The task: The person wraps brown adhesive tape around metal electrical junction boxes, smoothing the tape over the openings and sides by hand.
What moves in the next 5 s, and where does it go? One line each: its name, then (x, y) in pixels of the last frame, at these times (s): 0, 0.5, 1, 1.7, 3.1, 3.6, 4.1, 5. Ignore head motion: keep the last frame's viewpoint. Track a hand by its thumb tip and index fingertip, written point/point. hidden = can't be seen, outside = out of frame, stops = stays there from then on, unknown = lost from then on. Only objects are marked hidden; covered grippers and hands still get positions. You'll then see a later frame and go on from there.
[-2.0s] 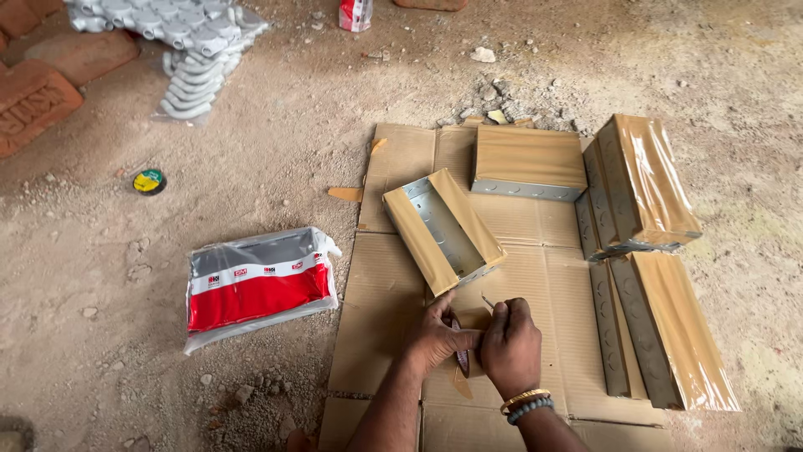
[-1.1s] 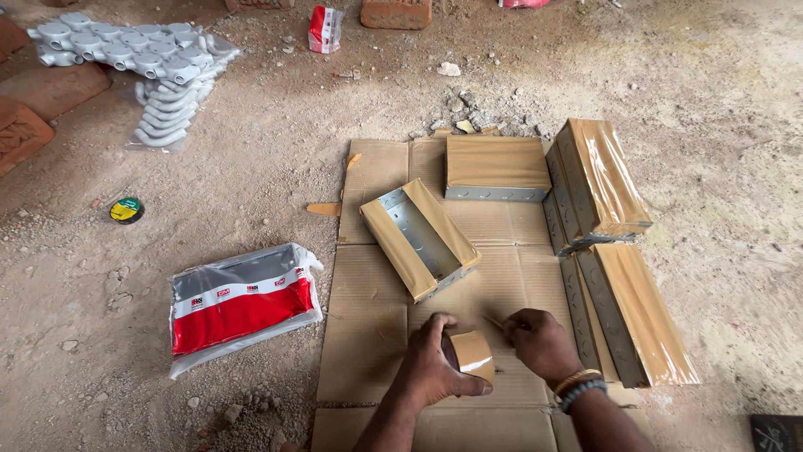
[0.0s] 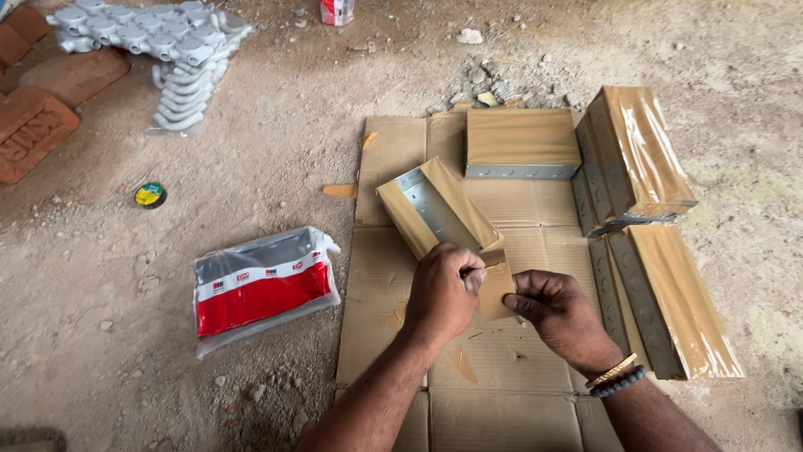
brown packing tape roll: (494, 290) (493, 290) (496, 297) (499, 294) (480, 293) stops
left hand: (479, 272)/(477, 269) (480, 282)/(477, 260) (484, 277)/(484, 267) (483, 271)/(479, 271) (396, 163)/(389, 165) (396, 165)/(389, 168) (396, 167)/(389, 174) (406, 166)/(403, 177)
right hand: (507, 301)/(517, 309) (503, 301)/(511, 310) (504, 301)/(509, 310) (501, 306)/(499, 298) (489, 286)/(481, 283) (487, 285)/(480, 285) (486, 285)/(479, 285) (482, 288)/(479, 294)

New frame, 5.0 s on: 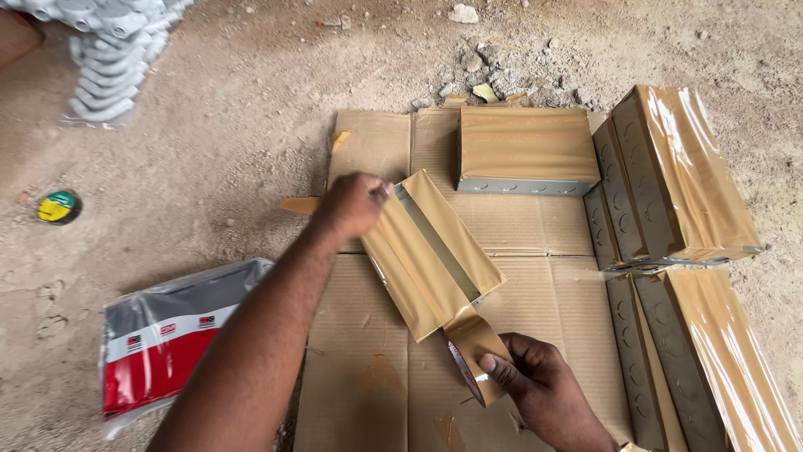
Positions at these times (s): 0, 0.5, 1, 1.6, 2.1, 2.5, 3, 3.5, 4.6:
metal junction box with brown tape: (427, 255) (432, 252) (434, 260) (465, 279) (465, 280) (466, 282) (459, 285) stops
brown packing tape roll: (479, 360) (483, 366) (484, 373) (474, 410) (475, 427) (474, 439) (472, 424) (472, 429) (475, 439)
small metal nail: (467, 401) (467, 401) (467, 401) (467, 401) (467, 401) (467, 401) (488, 404) (504, 407) hidden
left hand: (391, 188)/(387, 200) (474, 343)/(443, 269) (439, 364)/(432, 311) (429, 356)/(421, 319) (475, 373)/(472, 336) (474, 381)/(475, 341) (476, 389)/(480, 344) (483, 399)/(482, 347) (485, 413)/(478, 347)
right hand: (487, 357)/(482, 358) (491, 359)/(484, 374) (491, 374)/(483, 374) (467, 389)/(504, 422) (471, 401)/(481, 437) (471, 396)/(492, 445) (517, 397)/(526, 388) (502, 402)/(512, 394) (492, 364)/(510, 357)

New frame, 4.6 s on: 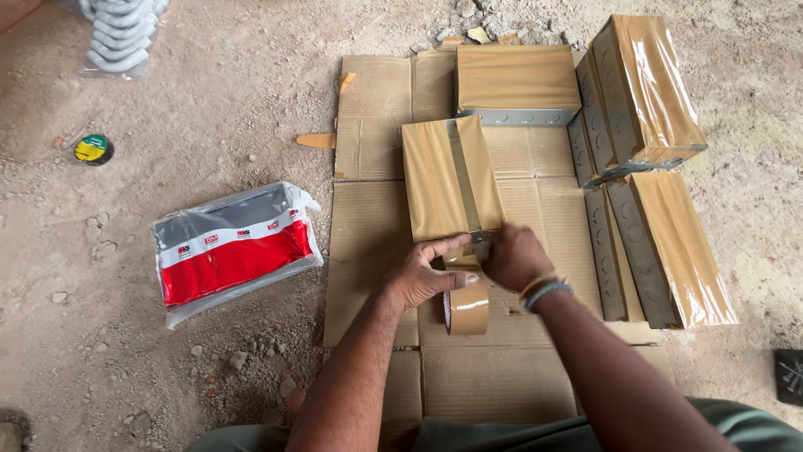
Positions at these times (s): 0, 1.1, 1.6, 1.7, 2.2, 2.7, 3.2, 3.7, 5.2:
metal junction box with brown tape: (452, 183) (451, 181) (440, 168) (454, 177) (444, 173) stops
brown packing tape roll: (465, 305) (464, 299) (461, 298) (474, 307) (466, 307) (468, 309) (469, 308) (468, 317) (461, 271)
left hand: (472, 278)/(467, 240) (474, 277)/(468, 236) (477, 300)/(457, 232) (483, 314)/(473, 224) (471, 320)/(464, 269) (472, 327)/(461, 286) (477, 322)/(445, 263) (469, 279)/(461, 277) (473, 306)/(464, 233)
right hand: (479, 258)/(495, 253) (458, 253)/(473, 255) (477, 250)/(503, 242) (491, 265)/(508, 257) (450, 239)/(474, 191) (443, 245)/(461, 169) (448, 245)/(474, 161) (492, 290)/(494, 298) (484, 261)/(484, 255)

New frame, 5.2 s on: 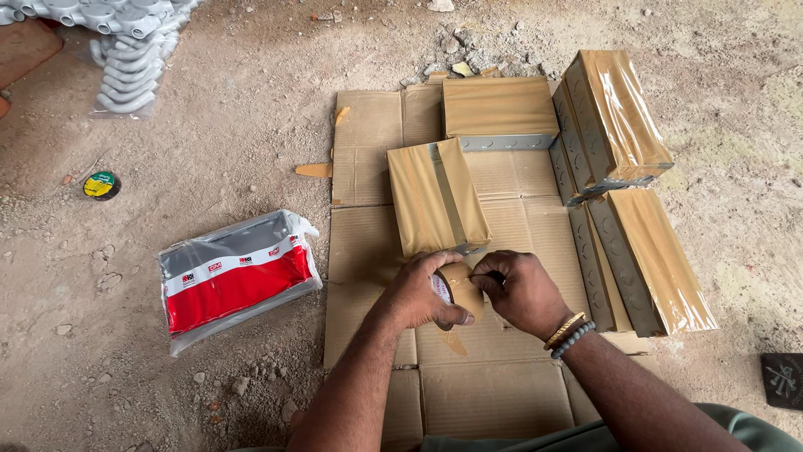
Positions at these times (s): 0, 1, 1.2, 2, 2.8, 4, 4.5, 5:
metal junction box with brown tape: (437, 198) (437, 198) (437, 198) (437, 198) (437, 198) (437, 219) (438, 208) (438, 203)
brown packing tape roll: (457, 293) (473, 306) (470, 286) (458, 272) (474, 264) (468, 292) stops
left hand: (470, 326)/(458, 256) (477, 288)/(470, 283) (462, 259)/(459, 257) (439, 125)/(432, 126) (433, 130)/(426, 134) (430, 153)/(414, 148) (448, 172)/(442, 140) (455, 273)/(470, 232)
right hand: (478, 281)/(477, 276) (487, 284)/(485, 282) (489, 260)/(491, 249) (472, 277)/(459, 283) (475, 259)/(476, 268) (468, 282)/(465, 287) (469, 280)/(463, 287) (468, 281)/(472, 294)

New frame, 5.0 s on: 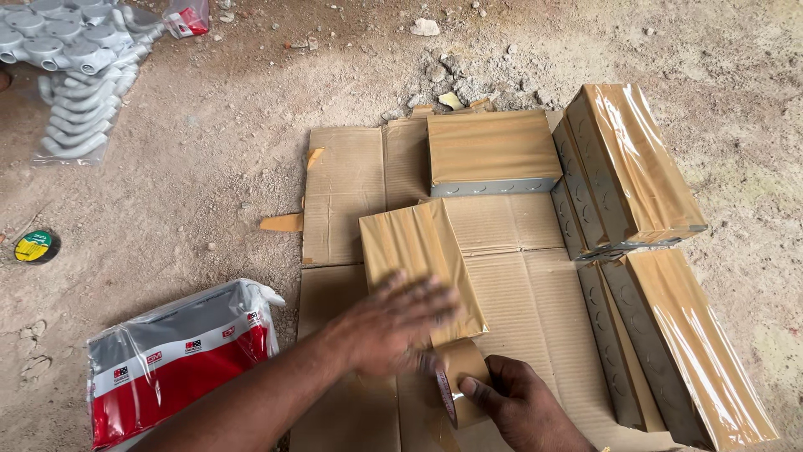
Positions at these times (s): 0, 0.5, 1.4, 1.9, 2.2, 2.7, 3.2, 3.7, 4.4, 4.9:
metal junction box with brown tape: (422, 275) (422, 278) (433, 285) (433, 290) (431, 291) (434, 291) (432, 294) (430, 291) stops
brown packing tape roll: (462, 383) (460, 382) (467, 425) outside outside outside outside outside outside outside
small metal nail: hidden hidden hidden (499, 387) (499, 387) (508, 372) (499, 384) (479, 369) hidden hidden
left hand: (442, 373)/(461, 308) (447, 255)/(431, 212) (402, 370)/(429, 306) (408, 373)/(413, 301) (449, 367)/(440, 339) (480, 398)/(459, 351) (477, 430)/(467, 364) (478, 431)/(463, 357) outside/(444, 355) outside/(457, 411)
right hand: (458, 375)/(464, 382) (462, 380)/(458, 386) (457, 403)/(461, 407) (458, 403)/(475, 444) (457, 406)/(471, 438) (518, 369)/(529, 362) (505, 371)/(506, 358) (492, 365)/(488, 357) (509, 358)/(517, 362) (520, 373)/(528, 387)

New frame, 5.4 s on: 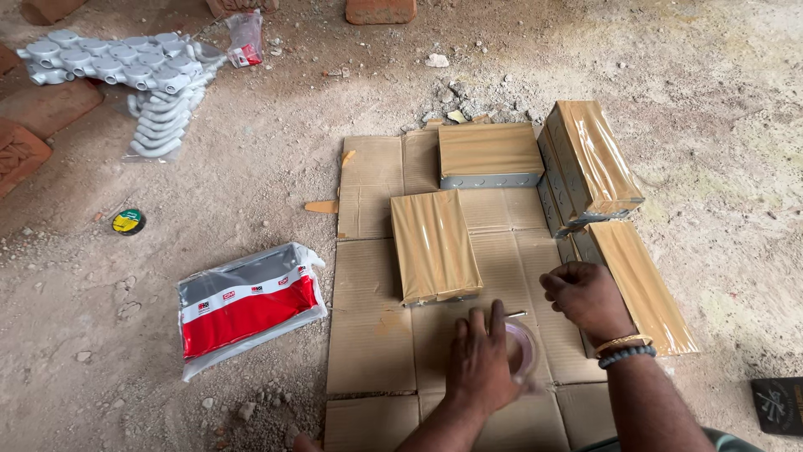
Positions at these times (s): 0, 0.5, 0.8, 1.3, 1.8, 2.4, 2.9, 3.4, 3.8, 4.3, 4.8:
metal junction box with brown tape: (435, 247) (436, 242) (436, 238) (457, 255) (457, 252) (461, 250) (456, 251) (444, 258) (446, 211) (442, 234) (449, 257)
left hand: (540, 397)/(492, 306) (446, 300)/(382, 256) (442, 292)/(393, 270) (460, 286)/(414, 275) (464, 288)/(420, 278) (425, 268)/(422, 265) (411, 267)/(415, 287) (410, 257)/(424, 265) (406, 260)/(432, 257) (387, 251)/(418, 258) (400, 258)/(402, 260)
right hand: (541, 278)/(544, 286) (455, 297)/(480, 286) (449, 289)/(480, 285) (470, 254)/(494, 257) (485, 250)/(498, 252) (490, 239)/(500, 247) (489, 244)/(499, 252) (459, 269)/(486, 262) (458, 291)/(473, 262) (462, 298)/(476, 294) (439, 309)/(450, 310)

